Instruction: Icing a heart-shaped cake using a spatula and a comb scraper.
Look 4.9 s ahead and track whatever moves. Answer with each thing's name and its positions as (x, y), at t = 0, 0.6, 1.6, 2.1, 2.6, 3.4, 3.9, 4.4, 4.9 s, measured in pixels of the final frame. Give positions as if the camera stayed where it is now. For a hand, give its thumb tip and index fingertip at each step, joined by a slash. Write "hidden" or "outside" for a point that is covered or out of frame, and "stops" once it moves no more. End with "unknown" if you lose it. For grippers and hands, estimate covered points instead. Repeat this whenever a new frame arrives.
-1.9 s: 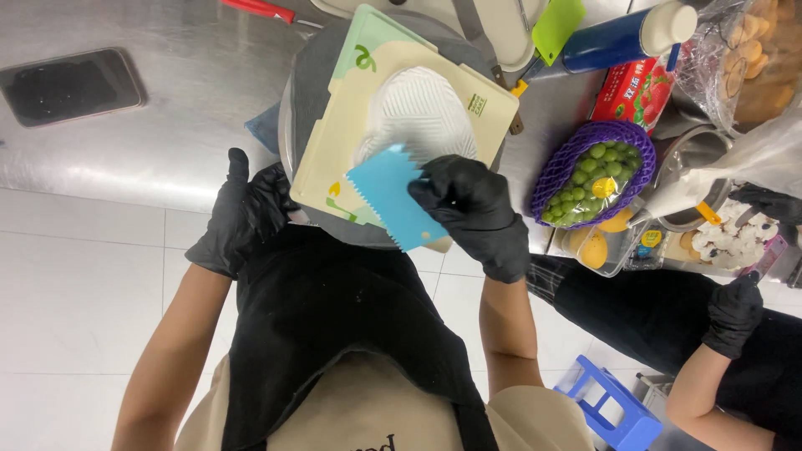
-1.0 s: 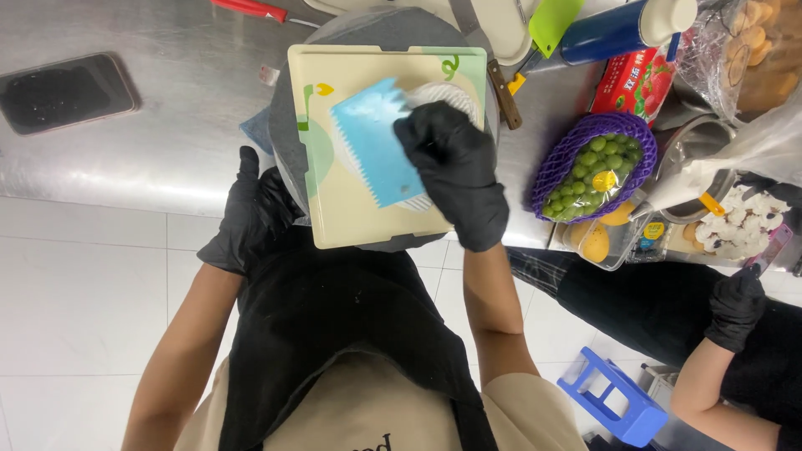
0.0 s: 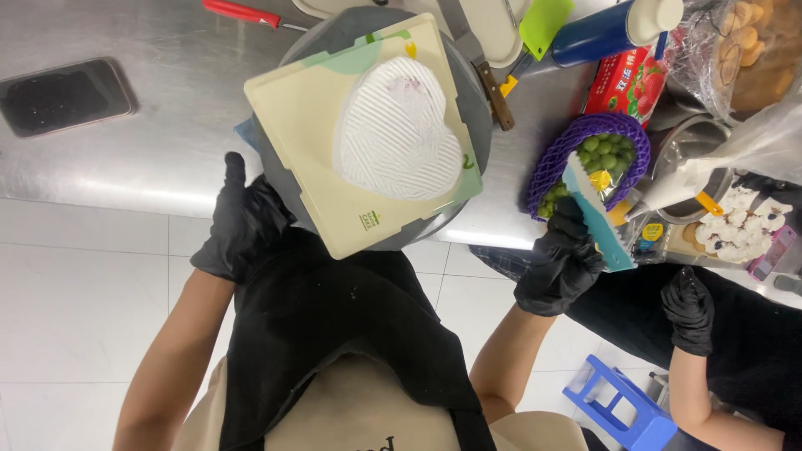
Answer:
blue serrated comb scraper: (598, 213) (479, 208) (434, 181) (451, 172) (466, 172) (449, 206) (471, 176) (455, 172) (467, 192)
heart-shaped white cake on square board: (386, 132) (385, 124) (373, 120) (365, 115) (376, 114) (373, 114) (383, 121) (380, 116) (376, 123)
round turntable with gray mat: (375, 129) (370, 124) (361, 120) (355, 117) (367, 119) stops
left hand: (233, 155)/(300, 163) (205, 134)/(283, 141) (198, 135)/(277, 134) (236, 157)/(284, 165) (264, 160)/(309, 170) (221, 138)/(291, 142) (244, 153)/(293, 158) (231, 150)/(291, 164) (236, 158)/(298, 165)
right hand: (597, 242)/(584, 200) (478, 229)/(487, 223) (435, 203)/(440, 184) (447, 198)/(454, 186) (452, 200)/(456, 198) (443, 229)/(453, 218) (458, 206)/(460, 203) (443, 202)/(450, 195) (456, 216)/(460, 216)

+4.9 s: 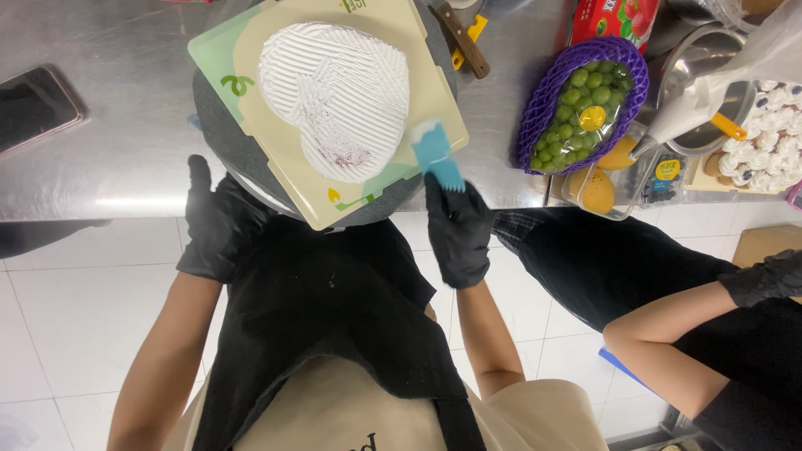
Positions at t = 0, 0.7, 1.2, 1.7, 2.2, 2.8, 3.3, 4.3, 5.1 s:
blue serrated comb scraper: (437, 154) (430, 128) (437, 136) (418, 122) (417, 127) (435, 121) (439, 125) (439, 126) (436, 142)
left hand: (194, 158)/(265, 156) (213, 164)/(255, 163) (237, 175)/(265, 168) (210, 166)/(271, 165) (182, 160)/(242, 150) (211, 166)/(274, 177) (231, 168)/(274, 167) (189, 153)/(264, 155) (189, 151)/(262, 145)
right hand: (429, 182)/(435, 181) (434, 167)/(435, 146) (436, 177)/(434, 163) (410, 163)/(412, 158) (413, 166)/(415, 158) (435, 150)/(436, 138) (433, 164)/(430, 159) (432, 162)/(432, 157) (428, 171)/(433, 166)

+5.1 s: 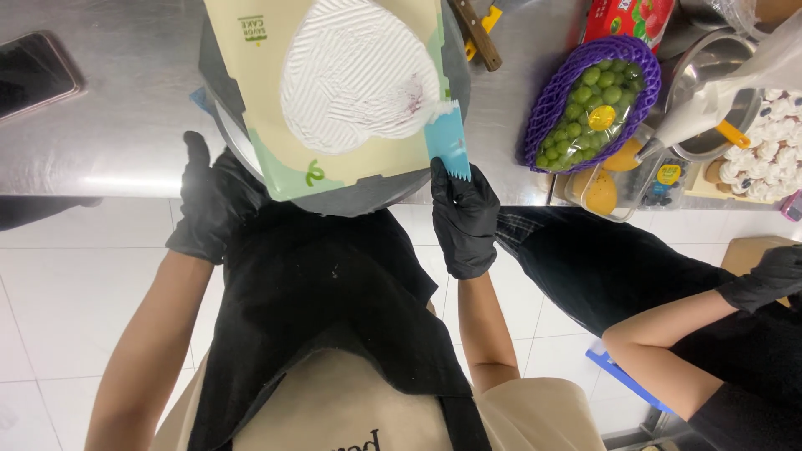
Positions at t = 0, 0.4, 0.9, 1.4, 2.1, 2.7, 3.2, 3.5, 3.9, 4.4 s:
blue serrated comb scraper: (447, 140) (435, 121) (431, 129) (457, 132) (445, 158) (455, 126) (441, 130) (433, 148) (443, 153) (441, 137)
heart-shaped white cake on square board: (350, 73) (345, 80) (345, 82) (344, 78) (345, 81) (356, 87) (355, 86) (347, 84) (350, 83) (350, 89)
left hand: (194, 134)/(269, 133) (238, 154)/(279, 156) (159, 132)/(240, 122) (189, 133)/(261, 139) (175, 139)/(242, 133) (211, 140)/(263, 159) (209, 136)/(269, 150) (219, 135)/(271, 138) (254, 167)/(280, 160) (250, 161)/(279, 155)
right hand: (437, 169)/(442, 165) (426, 163)/(423, 152) (434, 166)/(436, 145) (455, 158)/(455, 150) (441, 186)/(447, 181) (448, 158)/(452, 162) (432, 168)/(435, 156) (427, 178)/(432, 164) (434, 181)/(440, 170) (431, 169)/(432, 172)

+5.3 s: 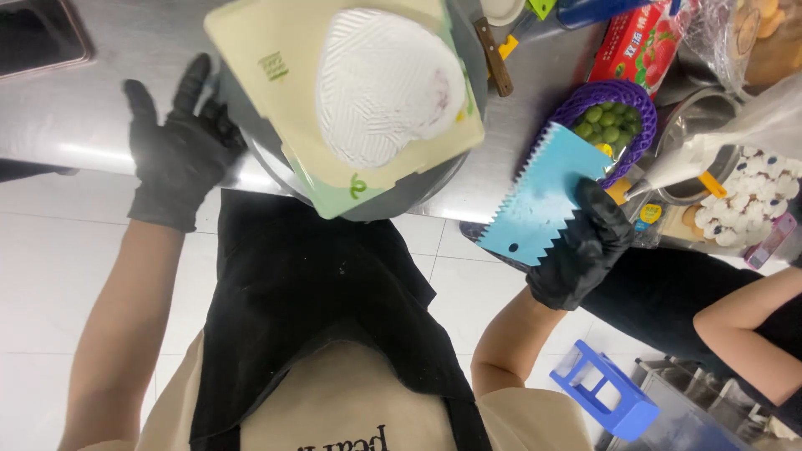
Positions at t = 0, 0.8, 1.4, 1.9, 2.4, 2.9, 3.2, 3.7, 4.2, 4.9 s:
blue serrated comb scraper: (546, 195) (442, 109) (427, 148) (405, 113) (457, 112) (524, 115) outside outside outside outside
heart-shaped white cake on square board: (373, 85) (390, 103) (375, 115) (378, 113) (374, 107) (381, 117) stops
round turntable with gray mat: (353, 91) (366, 97) (360, 105) (359, 101) (362, 98) (368, 112) stops
left hand: (117, 77)/(208, 62) (186, 102)/(272, 99) (208, 128)/(286, 131) (243, 138)/(287, 135) (256, 141)/(289, 136) (267, 136)/(296, 133) (296, 115)/(306, 90) outside outside (123, 59)/(141, 51)
right hand: (588, 232)/(592, 201) (454, 102)/(453, 81) (468, 135)/(464, 121) (421, 115)/(428, 87) (482, 118)/(494, 90) (584, 149)/(597, 105) (500, 17)/outside outside (470, 24)/outside (576, 34)/outside

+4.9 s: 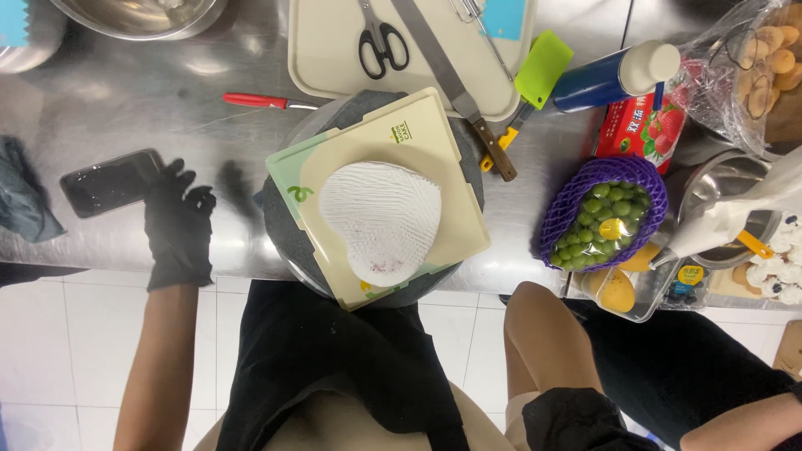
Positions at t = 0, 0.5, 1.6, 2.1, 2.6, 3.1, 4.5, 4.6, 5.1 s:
green plastic scraper: (543, 68) (572, 88) (447, 96) stops
black flat scraper: hidden hidden (489, 97) (608, 141) (546, 221) (162, 408) hidden hidden (298, 333)
gray-blue cleaning cloth: (23, 194) (23, 194) (23, 194) (62, 167) (89, 276) (212, 329) (222, 348) (224, 349) (197, 210)
left hand: (168, 172)/(181, 162) (305, 284)/(304, 263) (242, 194)/(242, 179) (81, 178)/(44, 159) (85, 214)/(80, 202) (153, 371)/(152, 324) outside/(140, 421) outside/(163, 397) (147, 274)/(110, 250)
right hand: (520, 125)/(544, 81) (531, 111)/(567, 75) (512, 91)/(521, 88) (583, 160)/(595, 140) (636, 234)/(646, 197) (214, 416)/(167, 392) (224, 444)/(187, 403) outside/(190, 420) (302, 333)/(299, 320)

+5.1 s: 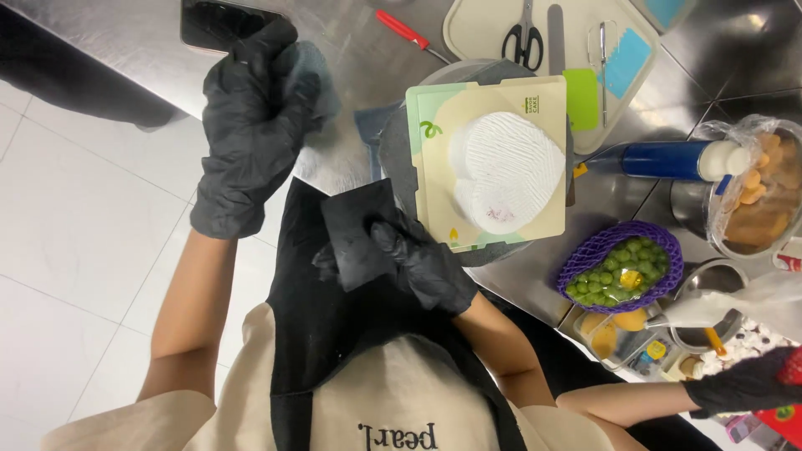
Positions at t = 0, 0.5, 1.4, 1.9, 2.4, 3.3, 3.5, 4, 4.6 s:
heart-shaped white cake on square board: (500, 169) (500, 169) (500, 169) (488, 141) (484, 135) (478, 140) (481, 140) (479, 138) (472, 130)
round turntable with gray mat: (476, 162) (476, 162) (476, 162) (471, 135) (463, 137) stops
black flat scraper: (362, 233) (436, 268) (472, 253) (508, 256) (492, 220) (497, 199) (495, 198) (501, 198) (506, 204)
left hand: (306, 97)/(286, 58) (381, 278)/(393, 252) (414, 275)/(422, 264) (355, 115)/(388, 129) (337, 124)/(376, 139) (332, 115)/(368, 129) (328, 103)/(363, 117) (343, 115)/(376, 129) (340, 120)/(380, 139)
right hand: (372, 232)/(363, 224) (455, 273)/(430, 250) (480, 277)/(480, 269) (510, 273)/(512, 264) (486, 235)/(495, 226) (489, 220)/(501, 211) (486, 220)/(498, 209) (491, 220)/(495, 212) (494, 225)/(494, 224)

